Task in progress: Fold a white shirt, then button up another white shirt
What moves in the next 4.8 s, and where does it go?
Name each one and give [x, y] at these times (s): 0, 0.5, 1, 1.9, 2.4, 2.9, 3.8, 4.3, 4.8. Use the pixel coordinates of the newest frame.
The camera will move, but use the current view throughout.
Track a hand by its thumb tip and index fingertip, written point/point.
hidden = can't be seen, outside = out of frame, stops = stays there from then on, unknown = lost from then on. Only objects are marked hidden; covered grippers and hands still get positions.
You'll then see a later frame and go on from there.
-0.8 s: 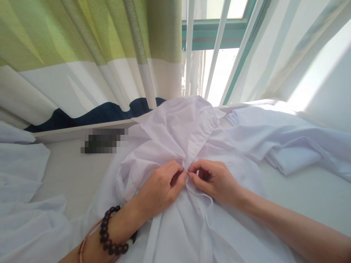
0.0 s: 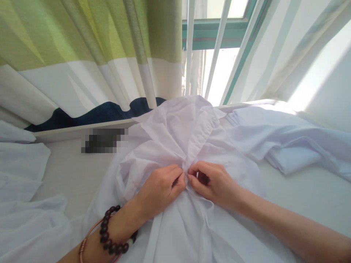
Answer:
left hand: [183, 175]/[179, 188] [184, 177]/[179, 190] [186, 179]/[181, 186] [185, 178]/[184, 185] [184, 181]/[185, 174] [185, 179]/[190, 173] [184, 180]/[187, 177] stops
right hand: [192, 179]/[193, 182] [192, 180]/[197, 189] [193, 179]/[197, 187] [192, 177]/[197, 186] [192, 177]/[198, 186] [192, 177]/[200, 186] [192, 178]/[196, 187] stops

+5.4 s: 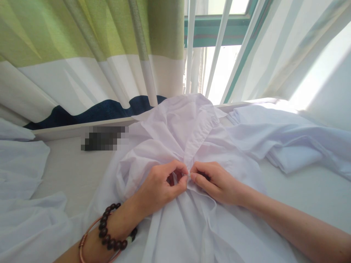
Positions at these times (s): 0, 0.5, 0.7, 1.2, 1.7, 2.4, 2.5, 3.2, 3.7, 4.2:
white button-up shirt: [186, 197] [186, 198] [186, 198] [187, 198] [185, 197] [183, 201] [184, 203] [181, 195] [179, 188] [185, 188]
left hand: [184, 178]/[187, 179] [185, 178]/[186, 178] [184, 176]/[186, 179] [185, 176]/[187, 172] [186, 170]/[181, 160] [167, 172]/[161, 184] [164, 176]/[161, 181] [156, 181]/[156, 184] [159, 153]/[152, 161] [188, 158]/[184, 152]
right hand: [193, 177]/[198, 186] [193, 178]/[197, 187] [194, 180]/[197, 187] [191, 178]/[198, 186] [196, 186]/[202, 191] [202, 181]/[210, 186] [203, 173]/[213, 182] [187, 143]/[189, 162] [189, 153]/[194, 167] [189, 158]/[197, 166]

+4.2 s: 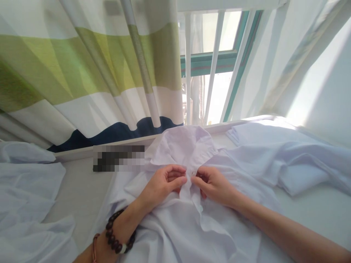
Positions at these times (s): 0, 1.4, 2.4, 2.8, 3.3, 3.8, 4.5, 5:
left hand: [189, 179]/[186, 172] [188, 179]/[183, 181] [189, 180]/[186, 177] [187, 178]/[184, 176] [188, 180]/[186, 175] [188, 180]/[187, 178] [189, 182]/[187, 179] [186, 181]/[184, 179]
right hand: [190, 179]/[198, 188] [188, 175]/[192, 181] [192, 181]/[198, 182] [189, 180]/[199, 186] [190, 179]/[199, 188] [190, 178]/[201, 190] [191, 180]/[195, 181] [192, 181]/[198, 186]

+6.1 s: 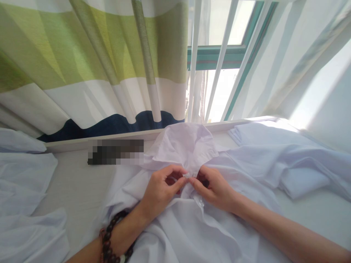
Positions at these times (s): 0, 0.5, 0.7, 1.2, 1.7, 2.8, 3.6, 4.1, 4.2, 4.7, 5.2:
right hand: [190, 179]/[201, 186] [191, 178]/[201, 185] [191, 178]/[202, 183] [192, 179]/[202, 184] [193, 177]/[203, 186] [195, 174]/[201, 178] [194, 177]/[199, 181] [197, 178]/[200, 183] [197, 177]/[199, 183] [195, 178]/[196, 180] [193, 176]/[194, 180]

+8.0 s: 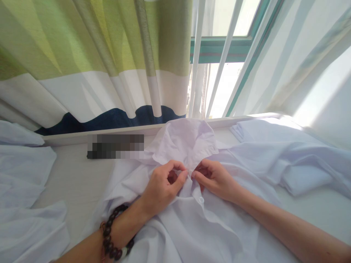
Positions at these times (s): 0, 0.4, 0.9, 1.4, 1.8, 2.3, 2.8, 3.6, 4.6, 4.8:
left hand: [187, 173]/[185, 174] [187, 173]/[185, 175] [187, 174]/[187, 175] [186, 176]/[186, 176] [188, 178]/[189, 175] [186, 175]/[188, 177] [186, 172]/[185, 173] [183, 176]/[183, 180] [184, 178]/[185, 182] [184, 178]/[184, 184]
right hand: [192, 175]/[197, 180] [192, 175]/[195, 180] [192, 175]/[196, 181] [191, 179]/[195, 186] [191, 175]/[195, 182] [192, 180]/[194, 185] [192, 172]/[195, 178] [191, 177]/[192, 183] [192, 181]/[194, 188] [192, 180]/[194, 188]

